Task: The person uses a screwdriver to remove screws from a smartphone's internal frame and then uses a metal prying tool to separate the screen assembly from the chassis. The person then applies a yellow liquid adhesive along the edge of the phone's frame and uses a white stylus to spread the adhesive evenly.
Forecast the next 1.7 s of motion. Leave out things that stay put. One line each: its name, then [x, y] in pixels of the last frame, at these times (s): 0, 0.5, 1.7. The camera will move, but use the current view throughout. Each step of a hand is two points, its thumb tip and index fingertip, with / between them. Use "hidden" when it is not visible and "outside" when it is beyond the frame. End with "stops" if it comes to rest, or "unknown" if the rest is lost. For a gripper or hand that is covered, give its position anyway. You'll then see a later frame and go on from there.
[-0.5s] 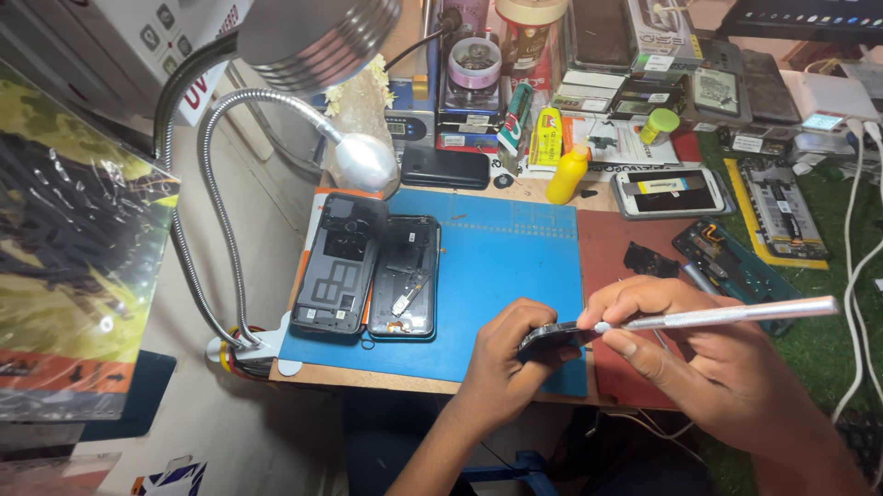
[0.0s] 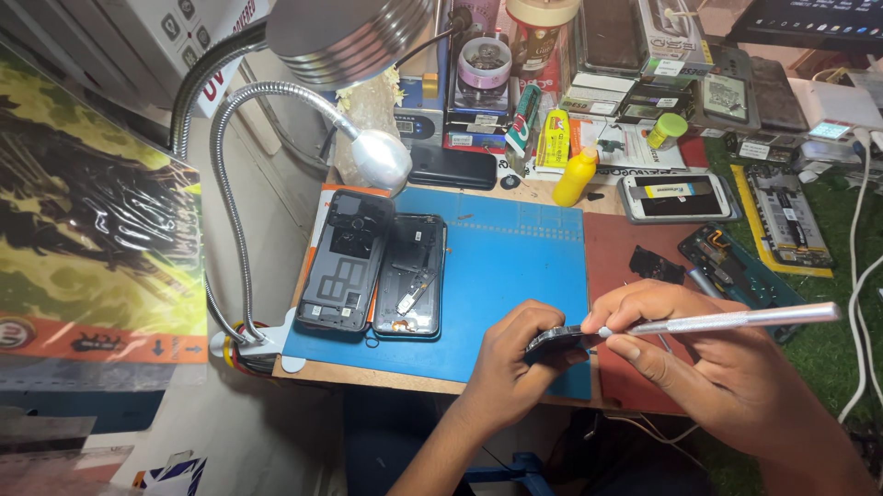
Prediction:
silver metal prying tool: [713, 322] [679, 286] [689, 295]
left hand: [574, 354]/[562, 334] [578, 368]/[558, 348] [564, 360]/[550, 358]
right hand: [620, 349]/[610, 331] [623, 343]/[600, 312] [622, 343]/[611, 284]

